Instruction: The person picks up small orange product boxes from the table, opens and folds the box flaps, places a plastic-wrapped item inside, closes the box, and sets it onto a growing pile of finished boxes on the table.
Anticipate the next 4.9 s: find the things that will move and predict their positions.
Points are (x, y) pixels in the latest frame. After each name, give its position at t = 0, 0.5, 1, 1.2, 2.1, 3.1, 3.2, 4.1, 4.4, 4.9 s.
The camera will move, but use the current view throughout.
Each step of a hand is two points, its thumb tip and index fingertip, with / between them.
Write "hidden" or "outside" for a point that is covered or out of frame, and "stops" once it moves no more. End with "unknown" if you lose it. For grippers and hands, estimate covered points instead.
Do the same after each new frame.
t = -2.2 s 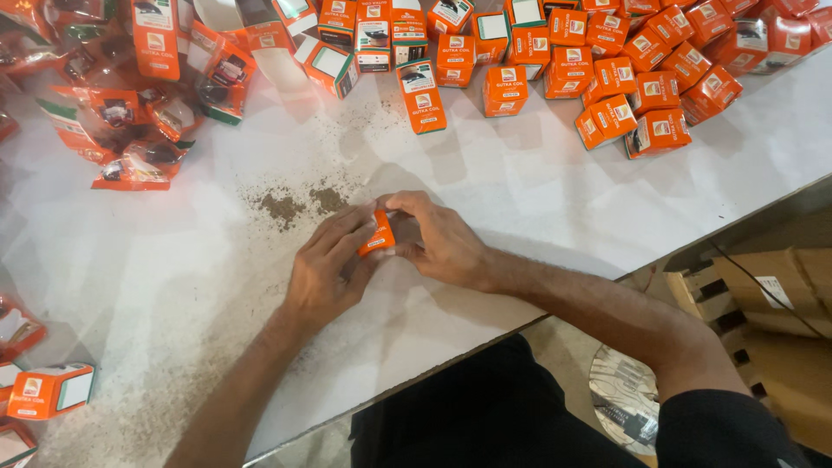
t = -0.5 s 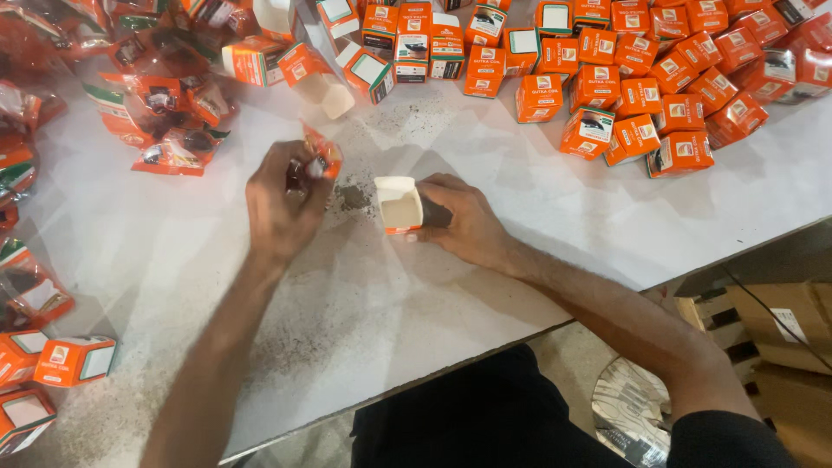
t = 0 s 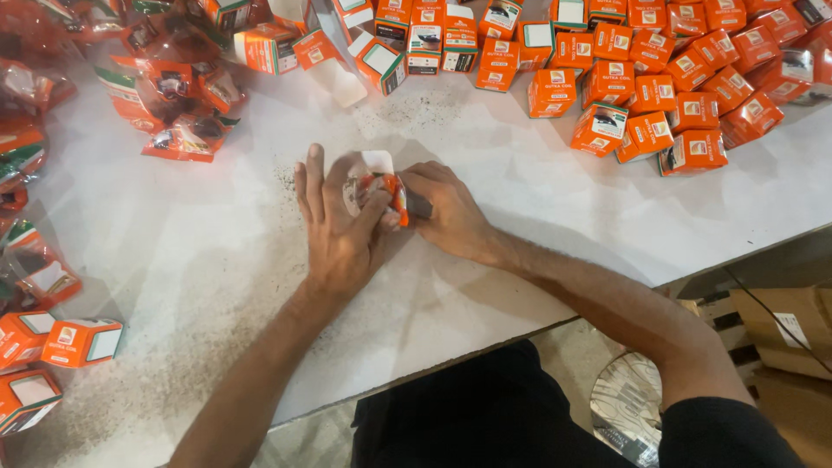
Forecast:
orange product box: (390, 195) (384, 188) (375, 186) (374, 190) (381, 195) (382, 209) (383, 211) (390, 208) (386, 213) (499, 85)
left hand: (395, 214)/(384, 193) (387, 187)/(381, 169) (391, 198)/(371, 176) (358, 189)/(374, 190) (381, 207)/(380, 172) (370, 200)/(373, 194) (382, 200)/(381, 194) (379, 217)/(382, 204) (383, 236)/(385, 218) (326, 107)/(327, 56)
right hand: (399, 223)/(388, 179) (390, 225)/(388, 177) (403, 220)/(389, 169) (406, 215)/(385, 169) (398, 228)/(388, 194) (397, 232)/(392, 202) (397, 232)/(393, 207) (392, 233)/(398, 187) (393, 236)/(387, 182) (421, 174)/(449, 108)

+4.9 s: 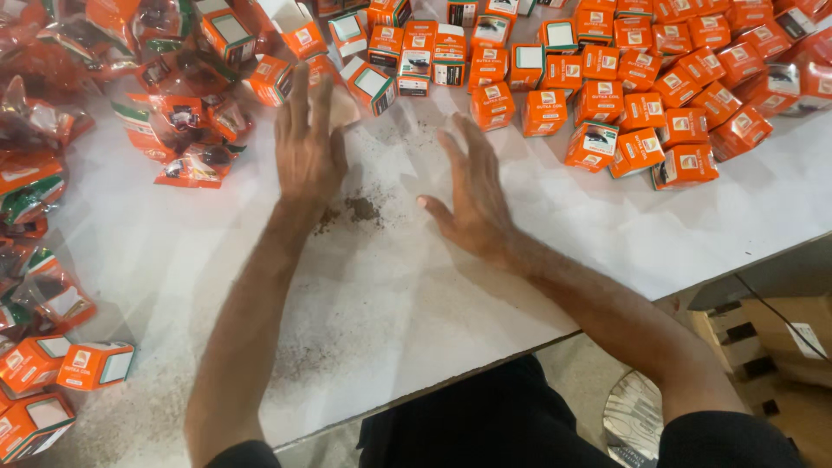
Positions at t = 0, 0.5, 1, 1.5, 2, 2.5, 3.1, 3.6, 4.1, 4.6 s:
orange product box: (309, 48) (395, 203) (391, 210) (416, 213) (397, 210) (383, 211) (384, 214) (392, 225) (393, 224) (453, 82)
plastic-wrapped item: (198, 165) (198, 165) (260, 188) (391, 213) (385, 211) (380, 212) hidden hidden hidden hidden
left hand: (328, 131)/(328, 85) (381, 195)/(375, 192) (266, 197)/(258, 180) (387, 230)/(383, 213) (377, 227)/(376, 210) (387, 208)/(375, 194) (372, 208)/(372, 208) (393, 247)/(386, 217) (389, 243)/(388, 232) (300, 137)/(275, 89)
right hand: (421, 193)/(445, 130) (398, 233)/(403, 164) (401, 238)/(394, 190) (404, 239)/(393, 193) (402, 244)/(393, 199) (405, 237)/(402, 184) (410, 235)/(386, 201) (409, 239)/(395, 203) (403, 241)/(387, 187) (428, 183)/(452, 116)

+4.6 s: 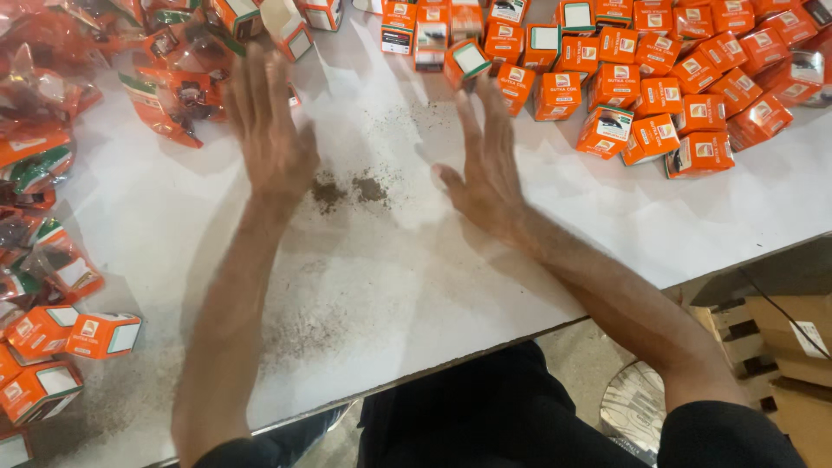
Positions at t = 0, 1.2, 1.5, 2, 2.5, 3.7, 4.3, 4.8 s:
orange product box: (465, 62) (459, 32) stops
orange product box: hidden (424, 191) (400, 180) (402, 186) (396, 182) (402, 195) (403, 198) (473, 79)
plastic-wrapped item: (190, 94) (398, 199) (404, 187) (393, 183) (395, 187) hidden hidden hidden
left hand: (307, 117)/(283, 66) (425, 223)/(396, 205) (400, 212)/(399, 178) (389, 180)/(363, 142) (405, 186)/(391, 176) (396, 214)/(395, 188) (405, 223)/(394, 217) (299, 51)/(271, 8)
right hand: (435, 167)/(463, 98) (419, 221)/(402, 176) (415, 219)/(397, 171) (408, 220)/(402, 171) (410, 219)/(415, 154) (406, 215)/(417, 180) (410, 220)/(406, 171) (420, 185)/(439, 116)

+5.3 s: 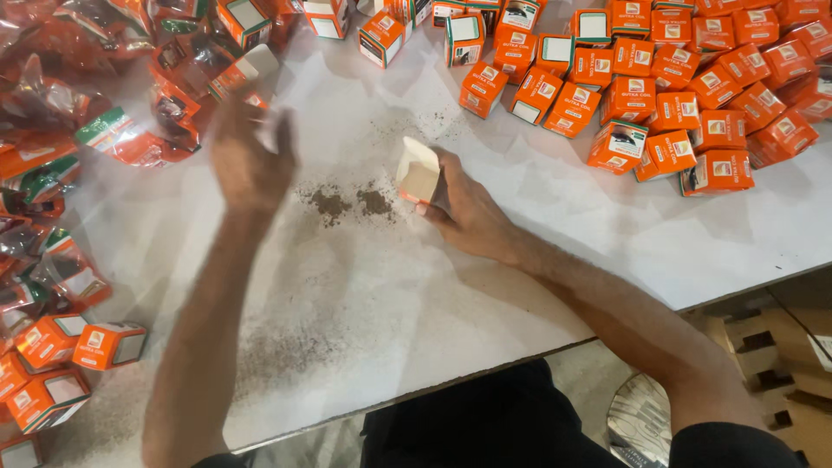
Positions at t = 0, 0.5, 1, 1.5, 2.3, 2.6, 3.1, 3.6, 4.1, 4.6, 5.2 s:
orange product box: (420, 175) (407, 191) (422, 194) (413, 193) (407, 193) (413, 197) (413, 199) (421, 204) (547, 48) hidden hidden
orange product box: (244, 81) (244, 81) (244, 81) (244, 81) (244, 81) (244, 81) (244, 81) (244, 81) (244, 81) (399, 196) (412, 189)
plastic-wrapped item: (178, 120) (283, 177) (413, 199) (411, 196) (407, 196) hidden hidden hidden hidden hidden hidden
plastic-wrapped item: hidden (199, 81) (199, 81) (199, 81) (199, 81) (199, 81) (199, 81) (199, 81) (199, 81) (199, 81) (272, 107)
left hand: (284, 121)/(260, 97) (283, 188)/(270, 171) (397, 212)/(411, 185) (400, 193)/(387, 173) (396, 188)/(394, 162) (402, 213)/(403, 192) (403, 206)/(398, 201) (413, 215)/(402, 207) (330, 176)/(310, 143) (389, 191)/(390, 169) (274, 129)/(251, 104)
right hand: (420, 209)/(428, 156) (415, 217)/(410, 172) (423, 223)/(413, 177) (418, 224)/(413, 174) (418, 219)/(411, 189) (423, 215)/(425, 181) (417, 215)/(411, 191) (422, 217)/(411, 193) (463, 146)/(504, 90) (413, 232)/(414, 157) (412, 222)/(412, 166)

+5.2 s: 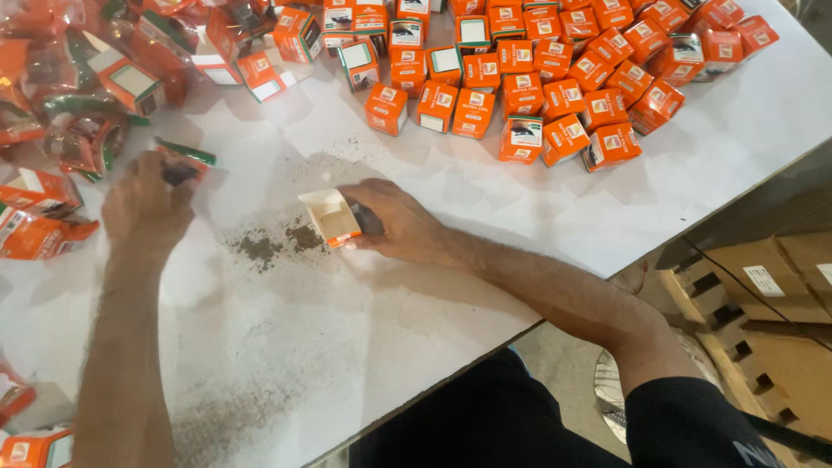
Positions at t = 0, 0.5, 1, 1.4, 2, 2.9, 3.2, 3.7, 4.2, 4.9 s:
orange product box: (335, 218) (361, 215) (349, 216) (334, 222) (337, 223) (341, 226) (437, 3) hidden hidden hidden
orange product box: (263, 75) (263, 75) (263, 75) (263, 75) (263, 75) (263, 75) (270, 70) (349, 197) (339, 213) (335, 218)
plastic-wrapped item: (182, 164) (332, 217) (333, 221) (331, 226) hidden hidden hidden hidden hidden hidden
plastic-wrapped item: (88, 143) (88, 143) (88, 143) (88, 143) (88, 143) (88, 143) (88, 143) (88, 143) (73, 182) (326, 223)
left hand: (194, 183)/(163, 164) (335, 230)/(328, 208) (335, 224)/(327, 213) (336, 220)/(330, 199) (332, 214)/(334, 209) (344, 248)/(335, 227) (276, 103)/(255, 46) (224, 174)/(206, 128) (112, 167)/(67, 155) (329, 244)/(327, 221)
right hand: (351, 248)/(339, 194) (356, 247)/(349, 202) (357, 248)/(346, 199) (359, 252)/(345, 196) (367, 244)/(338, 209) (365, 238)/(324, 198) (369, 189)/(382, 116) (350, 227)/(347, 161) (353, 243)/(333, 187) (349, 253)/(331, 206)

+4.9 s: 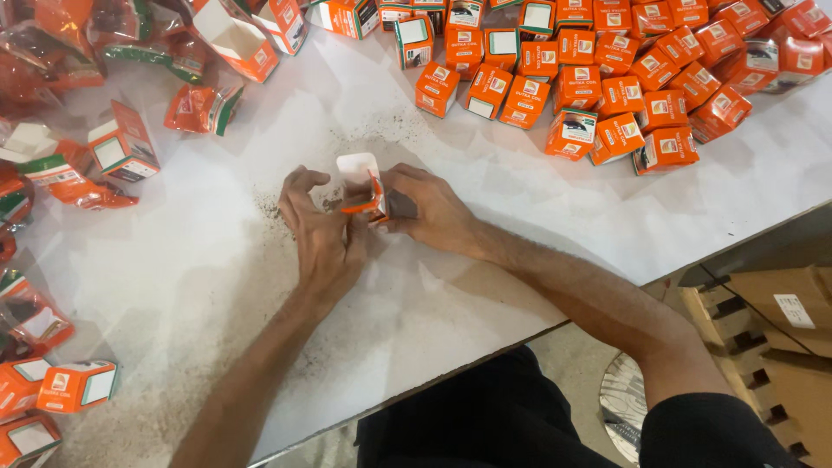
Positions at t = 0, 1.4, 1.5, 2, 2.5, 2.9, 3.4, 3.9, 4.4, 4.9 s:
orange product box: (373, 195) (379, 207) (378, 206) (377, 209) (474, 112) stops
orange product box: hidden hidden hidden (222, 306) (241, 286) (383, 187) (375, 200) (383, 203) (363, 198) (377, 203)
plastic-wrapped item: (203, 108) (203, 108) (203, 108) (203, 108) (203, 108) (185, 108) (317, 195) (379, 206) hidden hidden
left hand: (362, 220)/(364, 197) (380, 222)/(375, 198) (380, 223)/(373, 201) (375, 233)/(376, 216) (260, 291)/(220, 264) (250, 150)/(257, 94) (339, 215)/(314, 195) (373, 208)/(370, 189) (356, 194)/(364, 186) (375, 221)/(369, 190)
right hand: (381, 232)/(369, 183) (391, 221)/(400, 189) (390, 218)/(402, 187) (385, 229)/(372, 190) (364, 247)/(357, 175) (385, 215)/(385, 158) (383, 231)/(377, 188) (380, 233)/(373, 181) (385, 221)/(372, 187) (388, 220)/(390, 178)

